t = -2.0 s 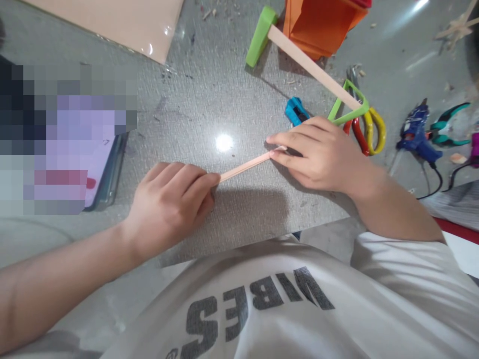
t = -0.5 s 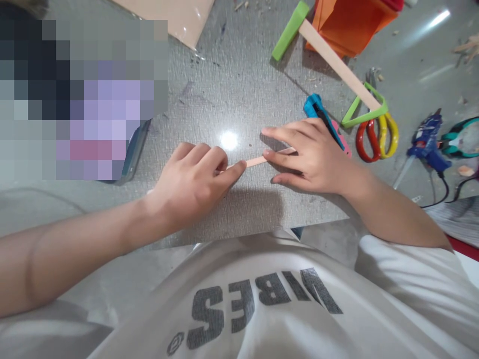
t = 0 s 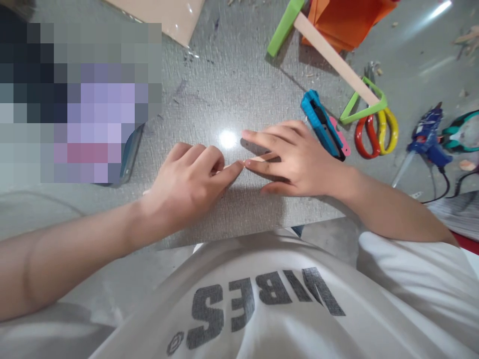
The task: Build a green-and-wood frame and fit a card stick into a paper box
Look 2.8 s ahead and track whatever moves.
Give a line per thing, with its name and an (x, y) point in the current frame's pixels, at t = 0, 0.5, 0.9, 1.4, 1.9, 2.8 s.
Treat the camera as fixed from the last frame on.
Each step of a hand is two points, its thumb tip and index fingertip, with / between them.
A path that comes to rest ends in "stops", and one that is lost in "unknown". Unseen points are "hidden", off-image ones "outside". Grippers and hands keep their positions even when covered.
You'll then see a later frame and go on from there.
long peach folded card stick: (225, 171) (228, 168) (227, 169) (225, 170) (227, 169) (229, 192)
left hand: (217, 170)/(239, 169) (216, 172)/(237, 171) (220, 172)/(236, 170) (223, 175)/(237, 170) (214, 174)/(221, 173) (252, 198)/(245, 197)
right hand: (261, 194)/(238, 162) (273, 180)/(258, 158) (264, 183)/(251, 161) (261, 181)/(248, 162) (280, 155)/(266, 144) (283, 145)/(274, 145)

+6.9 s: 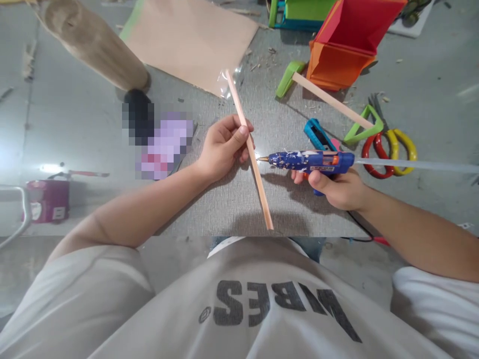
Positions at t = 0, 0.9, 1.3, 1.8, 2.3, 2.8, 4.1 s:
long peach folded card stick: (250, 148) (251, 144) (248, 140) (247, 134) (245, 135) (245, 133) (236, 124)
blue hot glue gun: (313, 163) (311, 167) (311, 169) (311, 172) (313, 178) (313, 179) (311, 187)
left hand: (253, 122)/(246, 133) (251, 127)/(244, 133) (251, 125)/(245, 135) (253, 130)/(247, 137) (251, 130)/(246, 135) (251, 132)/(248, 139) (233, 117)/(240, 126)
right hand: (306, 175)/(297, 185) (294, 190)/(297, 187) (297, 192)/(297, 188) (291, 190)/(300, 192) (295, 194)/(308, 193) (296, 195)/(312, 192) (294, 201)/(312, 197)

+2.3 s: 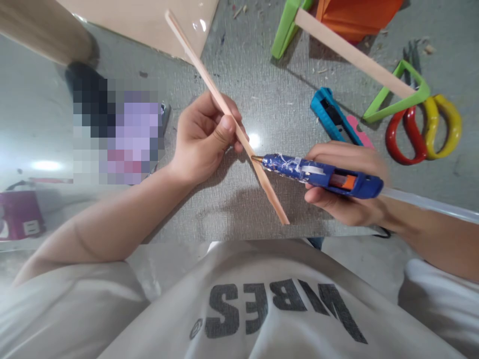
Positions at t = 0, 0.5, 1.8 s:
long peach folded card stick: (231, 120) (230, 118) (216, 105)
blue hot glue gun: (323, 176) (324, 176) (321, 187)
left hand: (235, 113)/(233, 119) (236, 115)/(236, 124) (209, 94)/(223, 106)

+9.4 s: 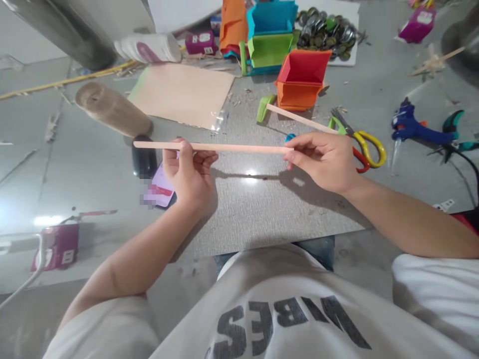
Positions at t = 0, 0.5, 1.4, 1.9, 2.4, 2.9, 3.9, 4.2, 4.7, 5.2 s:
long peach folded card stick: (214, 148) (206, 159) (200, 165) (211, 169) (214, 167) (223, 162) (229, 148) (227, 140) (210, 139) (202, 135)
left hand: (186, 132)/(182, 144) (234, 164)/(212, 150) (259, 180)/(248, 173) (257, 177)/(246, 176) (248, 172)/(240, 170) (266, 179)/(255, 178) (265, 172)/(251, 188) (270, 174)/(253, 189) (267, 171)/(253, 186) (275, 183)/(261, 194)
right hand: (277, 157)/(282, 154) (276, 163)/(281, 165) (264, 181)/(266, 187) (257, 188)/(266, 192) (261, 196)/(268, 195) (260, 189)/(266, 200) (253, 199)/(269, 203) (258, 196)/(269, 203) (255, 200)/(267, 204) (251, 201)/(268, 208)

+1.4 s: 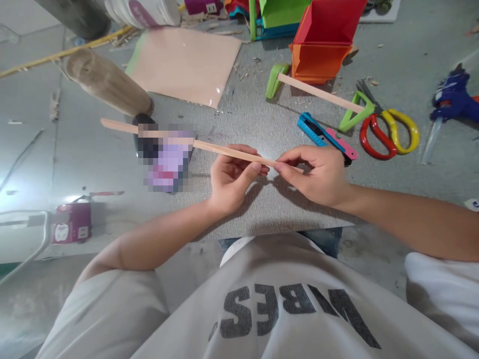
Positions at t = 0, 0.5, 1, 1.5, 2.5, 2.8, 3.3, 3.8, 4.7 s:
long peach folded card stick: (201, 145) (213, 150) (217, 148) (226, 143) (233, 126) (231, 116) (211, 116) (203, 110) (239, 144)
left hand: (265, 163)/(254, 156) (263, 159)/(252, 160) (254, 154)/(245, 153) (274, 163)/(262, 162) (274, 155)/(257, 173) (279, 157)/(259, 174) (276, 154)/(259, 171) (284, 168)/(267, 180) (254, 141)/(252, 155)
right hand: (271, 165)/(273, 173) (263, 173)/(273, 178) (267, 181)/(275, 182) (267, 174)/(272, 186) (258, 185)/(276, 190) (263, 182)/(276, 190) (260, 186)/(273, 191) (256, 187)/(274, 195) (259, 202)/(277, 205)

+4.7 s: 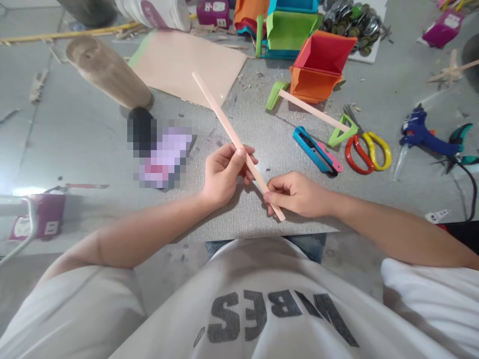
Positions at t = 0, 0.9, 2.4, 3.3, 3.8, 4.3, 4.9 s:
long peach folded card stick: (239, 148) (255, 163) (249, 157) (210, 126) (201, 133) (186, 118) (199, 109)
left hand: (256, 145)/(250, 159) (275, 169)/(254, 185) (271, 174)/(253, 183) (268, 174)/(257, 182) (265, 170)/(257, 179) (270, 180)/(264, 186) (265, 176)/(258, 184)
right hand: (254, 204)/(271, 208) (250, 203)/(267, 194) (256, 195)/(263, 191) (258, 191)/(261, 191) (254, 185)/(268, 189) (254, 186)/(264, 193) (254, 187)/(269, 195)

